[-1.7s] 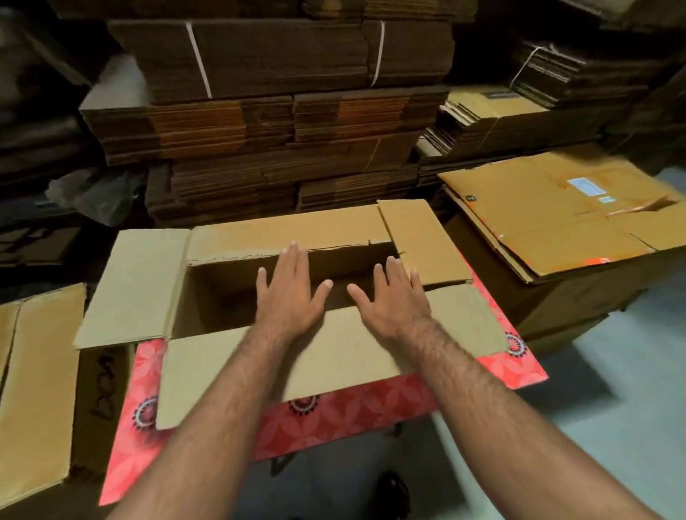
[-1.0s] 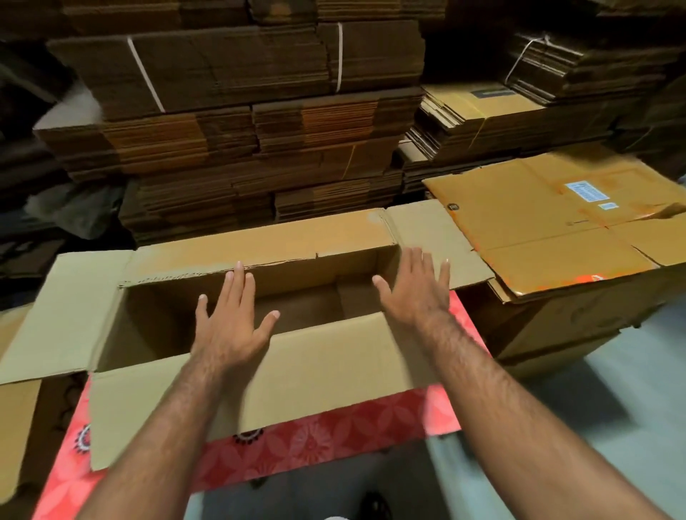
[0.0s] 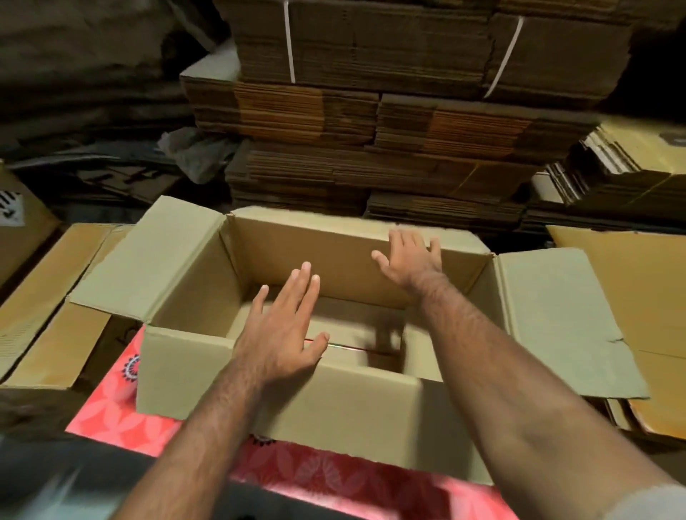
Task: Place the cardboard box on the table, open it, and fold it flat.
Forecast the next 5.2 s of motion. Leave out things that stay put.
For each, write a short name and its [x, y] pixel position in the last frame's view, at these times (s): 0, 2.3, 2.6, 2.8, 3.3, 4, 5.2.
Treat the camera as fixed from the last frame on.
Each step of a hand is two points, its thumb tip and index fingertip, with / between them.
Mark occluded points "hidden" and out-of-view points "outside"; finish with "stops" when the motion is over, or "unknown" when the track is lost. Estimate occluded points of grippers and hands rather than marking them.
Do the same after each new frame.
brown boAt cardboard box with white label: [327, 327] hidden [326, 347] [330, 366] [347, 342] [327, 355] [317, 355]

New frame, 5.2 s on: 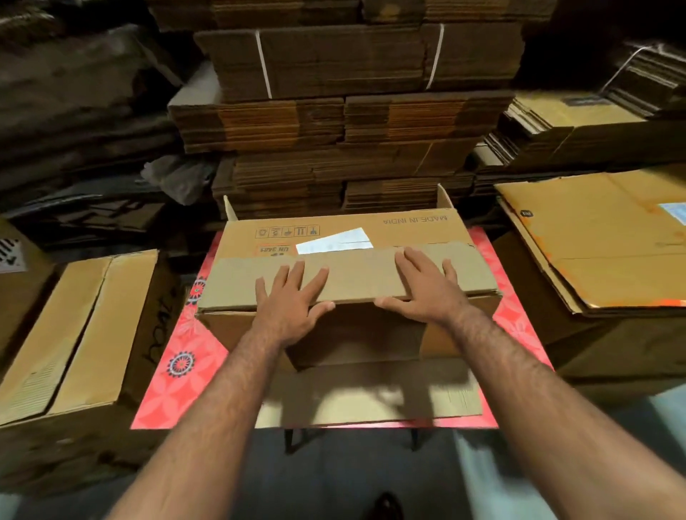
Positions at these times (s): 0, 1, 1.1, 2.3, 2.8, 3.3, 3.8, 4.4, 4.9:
brown boAt cardboard box with white label: [348, 295] [363, 291] [366, 290] [253, 300] [255, 326] [257, 326] [275, 323] [303, 299] [291, 241]
left hand: [330, 300]/[324, 265] [341, 296]/[333, 258] [340, 297]/[333, 257] [132, 355]/[137, 330] [135, 409]/[128, 399] [132, 419]/[154, 429] [210, 408]/[197, 418] [249, 360]/[244, 360] [239, 250]/[228, 254]
right hand: [380, 296]/[400, 251] [377, 264]/[385, 236] [358, 262]/[363, 236] [254, 315]/[267, 264] [250, 337]/[256, 313] [267, 409]/[285, 394] [374, 390]/[373, 394] [384, 349]/[386, 349] [407, 247]/[410, 246]

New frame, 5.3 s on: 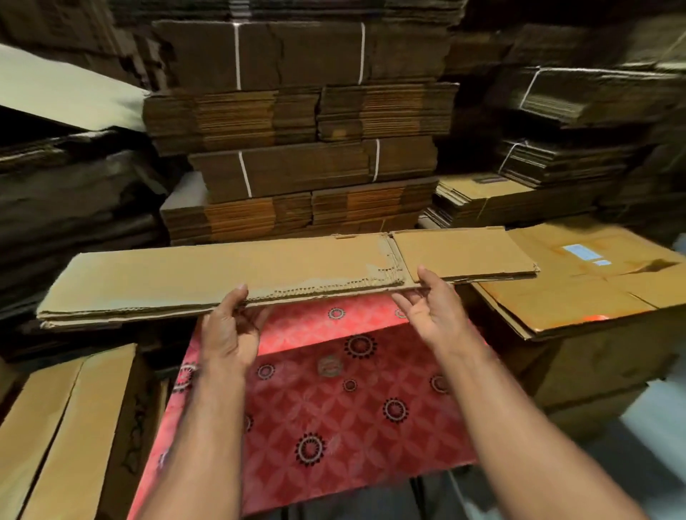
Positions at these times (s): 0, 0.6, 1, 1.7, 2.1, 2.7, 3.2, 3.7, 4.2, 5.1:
brown boAt cardboard box with white label: [295, 270] [460, 223] [582, 197] [625, 251] [619, 255] [618, 254] [527, 276] stops
left hand: [250, 287]/[245, 288] [422, 234]/[431, 240] [546, 211]/[555, 212] [594, 289]/[578, 304] [577, 314]/[554, 321] [566, 310]/[562, 325] [563, 300]/[547, 295] [397, 396]/[374, 390] outside outside
right hand: [413, 272]/[416, 270] [578, 230]/[568, 234] [661, 197]/[647, 200] outside outside outside [587, 287]/[580, 278] [418, 363]/[405, 353] [219, 493]/[212, 468] outside

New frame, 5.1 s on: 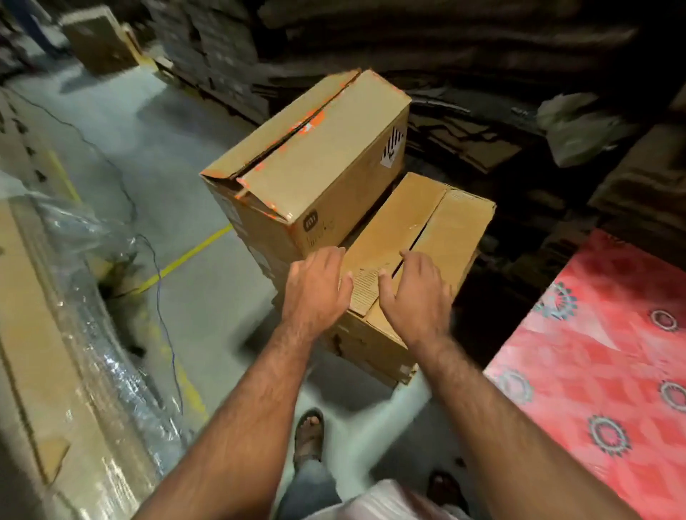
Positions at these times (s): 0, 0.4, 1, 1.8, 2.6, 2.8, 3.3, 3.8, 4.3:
Mi cardboard box with orange tape: [311, 166] [316, 160] [325, 174] [466, 129] outside outside outside outside outside
left hand: [348, 274]/[340, 254] [238, 162]/[236, 150] [233, 175]/[220, 169] [335, 157]/[311, 143] outside outside outside outside outside
right hand: [383, 270]/[403, 251] [278, 189]/[319, 184] [271, 198]/[318, 212] [411, 194]/[459, 188] outside unknown

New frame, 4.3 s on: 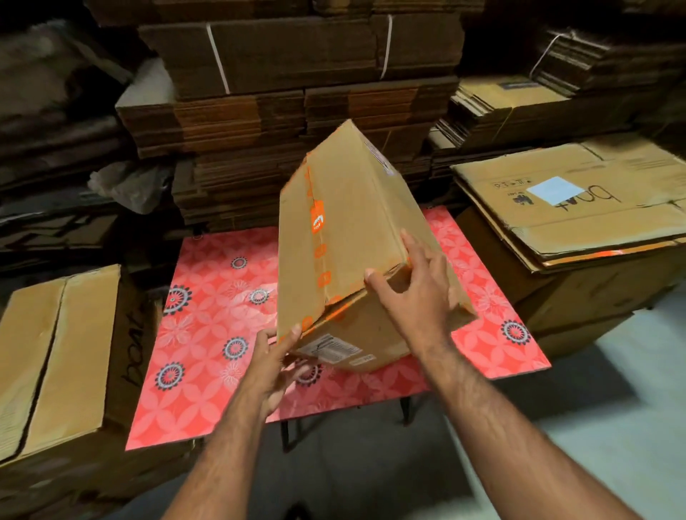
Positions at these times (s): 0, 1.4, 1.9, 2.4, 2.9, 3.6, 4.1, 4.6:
Mi cardboard box with orange tape: [354, 252] [337, 249] [346, 250] [334, 265] [334, 260] [323, 268] [322, 267] [313, 272]
left hand: [305, 328]/[290, 335] [307, 344]/[302, 316] [345, 355]/[358, 351] [341, 389]/[349, 378] [263, 262]/[259, 266] [296, 236]/[259, 234] [338, 229]/[317, 212] [274, 243]/[248, 227]
right hand: [369, 269]/[404, 231] [392, 327]/[393, 283] [326, 302]/[318, 256] [326, 344]/[319, 303] [355, 238]/[380, 218] [346, 247]/[377, 246] [284, 295]/[318, 308] [316, 257]/[328, 250]

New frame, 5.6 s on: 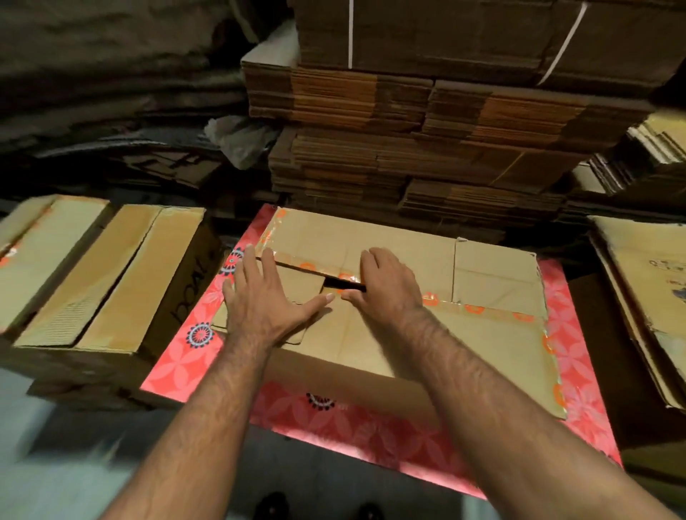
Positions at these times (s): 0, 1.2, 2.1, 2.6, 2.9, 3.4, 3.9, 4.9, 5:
Mi cardboard box with orange tape: [397, 316] [426, 317] [385, 303] [380, 307] [351, 316] [352, 336] [385, 338] [407, 337] [400, 331]
left hand: [330, 289]/[266, 247] [295, 256]/[293, 242] [179, 212]/[178, 227] [233, 271]/[243, 240] [263, 229]/[274, 226] [270, 279]/[274, 241] [347, 302]/[324, 240] [378, 311]/[366, 280] [379, 318]/[367, 293]
right hand: [341, 289]/[362, 257] [370, 252]/[381, 258] [357, 281]/[370, 274] [355, 271]/[363, 269] [344, 292]/[364, 312] [309, 411]/[356, 341] [456, 322]/[520, 280] [447, 273]/[457, 252] [467, 231]/[473, 211]

